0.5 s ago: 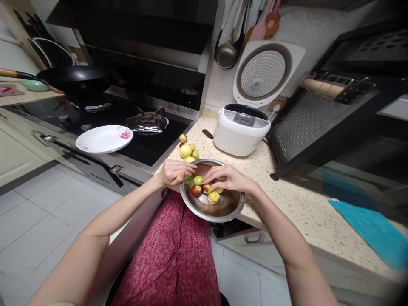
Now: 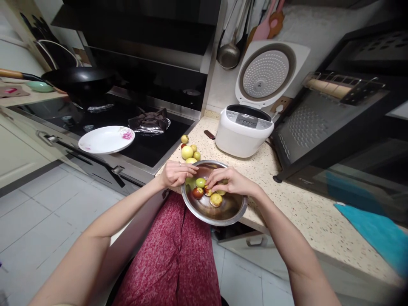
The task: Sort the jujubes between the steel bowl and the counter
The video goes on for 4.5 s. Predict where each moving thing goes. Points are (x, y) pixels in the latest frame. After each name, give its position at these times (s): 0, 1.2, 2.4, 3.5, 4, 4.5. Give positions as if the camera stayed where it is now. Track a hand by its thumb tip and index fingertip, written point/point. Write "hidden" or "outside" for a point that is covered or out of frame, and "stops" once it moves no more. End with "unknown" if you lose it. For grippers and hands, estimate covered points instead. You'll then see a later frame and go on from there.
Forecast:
yellow-green jujube: (197, 156) (196, 156) (217, 172) (206, 201) stops
left hand: (186, 175)/(193, 179) (187, 176)/(193, 179) (186, 174)/(192, 180) (186, 174)/(192, 179) (182, 167)/(194, 171) (178, 153)/(188, 142)
right hand: (210, 193)/(207, 193) (199, 159)/(195, 154) (218, 180)/(213, 169) (209, 208)/(202, 203) (213, 178)/(211, 179) (211, 174)/(210, 175)

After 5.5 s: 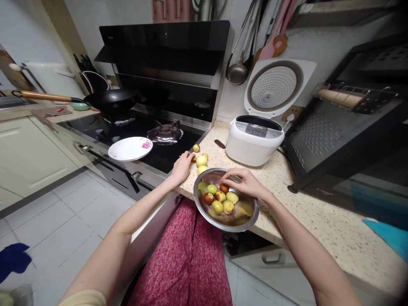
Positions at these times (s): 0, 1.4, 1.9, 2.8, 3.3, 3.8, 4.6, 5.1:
dark red jujube: (194, 158) (220, 203) (228, 216) stops
small yellow-brown jujube: (196, 148) (196, 148) (196, 148) (198, 148) (196, 152) (201, 159) (215, 178) (215, 181)
left hand: (192, 162)/(196, 159) (221, 210)/(233, 201) (221, 207)/(228, 203) (194, 153)/(201, 147) (193, 153)/(199, 151) (194, 156)/(199, 153) (217, 184)/(222, 175) (216, 186)/(224, 180)

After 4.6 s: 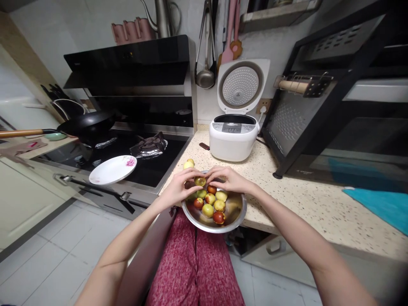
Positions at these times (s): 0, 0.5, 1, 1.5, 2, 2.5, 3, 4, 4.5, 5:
left hand: (203, 187)/(207, 178) (203, 190)/(209, 182) (204, 193)/(211, 183) (204, 191)/(212, 182) (203, 188)/(210, 178) (201, 185)/(205, 185) (202, 188)/(207, 189) (179, 168)/(190, 161) (178, 167)/(186, 165) (176, 167)/(183, 164)
right hand: (209, 185)/(206, 187) (210, 185)/(205, 187) (210, 179)/(204, 178) (210, 180)/(197, 167) (211, 180)/(198, 170) (210, 180)/(200, 177) (211, 183)/(202, 183) (211, 181)/(205, 181) (211, 180)/(204, 179) (210, 179)/(204, 178)

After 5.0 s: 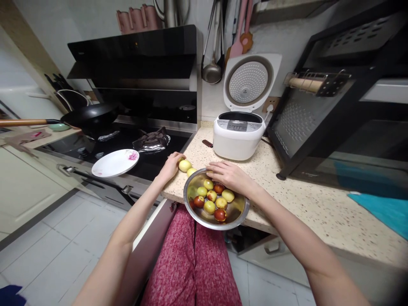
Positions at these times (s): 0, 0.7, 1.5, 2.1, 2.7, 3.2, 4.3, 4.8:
small yellow jujube: hidden (203, 171) (206, 181) stops
left hand: (178, 163)/(186, 160) (201, 176)/(212, 170) (207, 184)/(208, 174) (186, 194)/(196, 195) (186, 194)/(193, 196) (185, 191)/(194, 195) (178, 162)/(186, 158) (189, 166)/(192, 160)
right hand: (212, 176)/(207, 175) (216, 173)/(207, 168) (214, 179)/(206, 178) (211, 187)/(205, 187) (208, 206)/(204, 204) (213, 195)/(214, 197) (210, 199)/(204, 198) (212, 212)/(208, 212)

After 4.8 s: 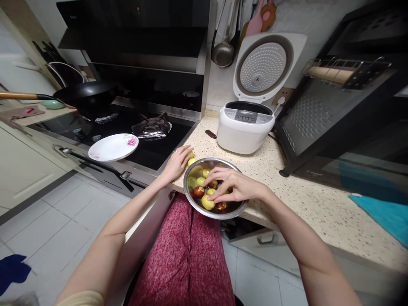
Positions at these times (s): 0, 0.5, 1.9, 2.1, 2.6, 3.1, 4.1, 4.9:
large pale yellow jujube: (189, 156) (186, 152) (209, 177) (210, 181) (208, 182) (208, 183) hidden (224, 173)
large pale yellow jujube: (192, 162) (192, 162) (192, 162) (192, 162) (194, 161) (188, 167) (212, 178) (210, 181)
left hand: (190, 156)/(195, 150) (189, 155)/(191, 148) (189, 172)/(204, 167) (187, 160)/(197, 157) (195, 160)/(201, 160) (193, 172)/(200, 165) (209, 187)/(222, 181) (193, 185)/(211, 181)
right hand: (214, 204)/(209, 203) (212, 182)/(207, 183) (213, 189)/(205, 172) (214, 193)/(205, 177) (213, 191)/(201, 175) (211, 191)/(199, 176) (208, 191)/(204, 171) (227, 182)/(219, 170)

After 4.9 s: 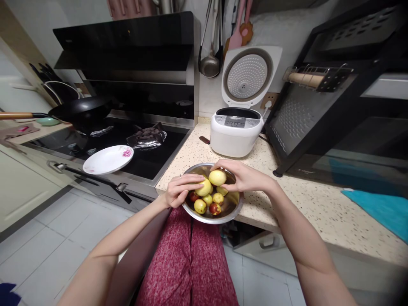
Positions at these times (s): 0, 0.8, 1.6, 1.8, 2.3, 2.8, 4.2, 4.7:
steel bowl: (212, 193) (211, 187) (204, 177) (204, 177) (203, 177) (204, 176) (205, 171) (204, 165)
large pale yellow jujube: (217, 178) (210, 173) (204, 170) (204, 170) (202, 169) (200, 166) stops
large pale yellow jujube: (203, 187) (201, 184) (192, 175) stops
left hand: (187, 192)/(204, 186) (194, 197)/(202, 178) (189, 182)/(198, 167) (189, 182)/(198, 168) (188, 182)/(198, 168) (187, 181)/(197, 167) (192, 182)/(189, 157) (197, 184)/(183, 151)
right hand: (221, 187)/(212, 175) (220, 176)/(204, 171) (209, 175)/(204, 163) (208, 176)/(207, 164) (209, 176)/(199, 163) (211, 168)/(203, 161) (218, 157)/(230, 166) (217, 158)/(223, 162)

